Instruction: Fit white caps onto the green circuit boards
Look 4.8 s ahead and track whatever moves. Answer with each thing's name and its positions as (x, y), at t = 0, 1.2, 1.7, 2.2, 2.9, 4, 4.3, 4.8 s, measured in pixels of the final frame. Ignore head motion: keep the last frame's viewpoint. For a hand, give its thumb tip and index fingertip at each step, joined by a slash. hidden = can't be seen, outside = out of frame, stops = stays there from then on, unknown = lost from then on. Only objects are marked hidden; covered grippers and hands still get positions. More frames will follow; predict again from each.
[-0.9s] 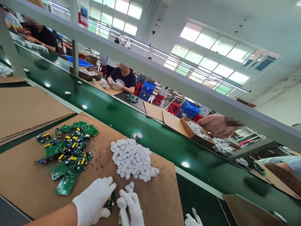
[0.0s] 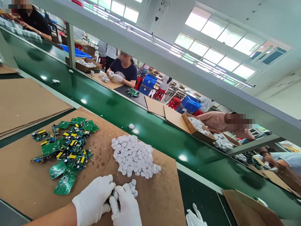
green circuit board with yellow transformer: (112, 196) (127, 192) (126, 184) (128, 182) (127, 187) (131, 188) (131, 186) (128, 179)
small white plastic cap: (116, 195) (133, 190) (130, 185) (129, 187) (130, 188) (133, 185) (134, 184) hidden
left hand: (110, 202)/(113, 193) (120, 193)/(137, 188) (122, 183)/(136, 176) (121, 185)/(133, 180) (122, 186)/(134, 178) (122, 181)/(134, 178) (123, 181)/(134, 170) (131, 181)/(134, 174)
right hand: (116, 200)/(112, 199) (130, 187)/(121, 183) (125, 179)/(123, 178) (136, 181)/(128, 177) (134, 182)/(129, 189) (140, 184)/(133, 180) (137, 181)/(129, 171) (134, 180)/(127, 174)

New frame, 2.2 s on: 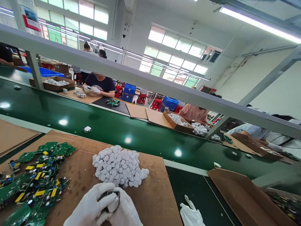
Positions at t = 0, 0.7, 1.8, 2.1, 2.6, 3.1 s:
green circuit board with yellow transformer: (112, 198) (110, 204) (113, 204) (112, 202) (110, 195) (110, 196)
small white plastic cap: (113, 203) (114, 205) (114, 199) (115, 197) hidden hidden
left hand: (106, 205)/(117, 194) (107, 206)/(117, 192) (106, 199)/(117, 191) (103, 199)/(113, 182) (114, 195)/(118, 187) (111, 195)/(118, 192)
right hand: (118, 193)/(111, 192) (115, 195)/(112, 205) (120, 196)/(114, 193) (116, 193)/(109, 185) (114, 193)/(108, 190) (113, 198)/(111, 204)

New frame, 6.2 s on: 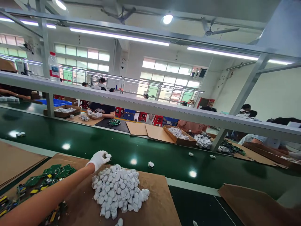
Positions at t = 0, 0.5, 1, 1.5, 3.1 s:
green circuit board with yellow transformer: (107, 156) (100, 155) (91, 154) stops
small white plastic cap: (107, 154) (100, 154) (90, 153) stops
left hand: (111, 154)/(110, 153) (106, 149)/(105, 146) (93, 208)/(98, 203) outside unknown

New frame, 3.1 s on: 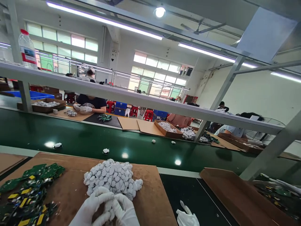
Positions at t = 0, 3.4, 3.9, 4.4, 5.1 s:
small white plastic cap: hidden hidden (115, 218) outside outside

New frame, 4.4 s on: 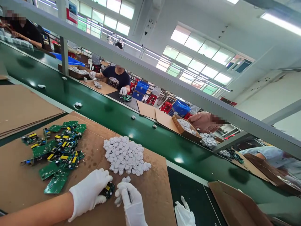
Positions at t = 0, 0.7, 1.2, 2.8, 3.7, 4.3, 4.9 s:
green circuit board with yellow transformer: (108, 190) (109, 192) (109, 191) (119, 178) stops
small white plastic cap: (118, 193) (114, 190) (113, 190) hidden (120, 182) (120, 175) (122, 174)
left hand: (101, 196)/(109, 184) (104, 196)/(108, 188) (104, 196)/(108, 188) (116, 180)/(127, 174) (117, 190)/(126, 173) (118, 169)/(124, 166) (115, 178)/(124, 166)
right hand: (120, 183)/(115, 183) (115, 195)/(110, 189) (112, 199)/(110, 185) unknown

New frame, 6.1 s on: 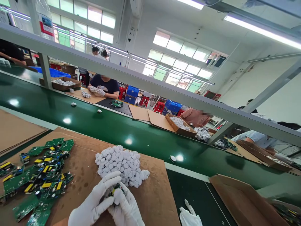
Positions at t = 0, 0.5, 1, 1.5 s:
green circuit board with yellow transformer: (113, 193) (111, 194) (112, 194) (112, 202)
left hand: (111, 194)/(118, 178) (116, 193)/(121, 183) (118, 192)/(122, 188) (113, 205)/(123, 193)
right hand: (120, 186)/(113, 191) (116, 187)/(112, 183) (114, 188)/(110, 184) (117, 190)/(112, 188)

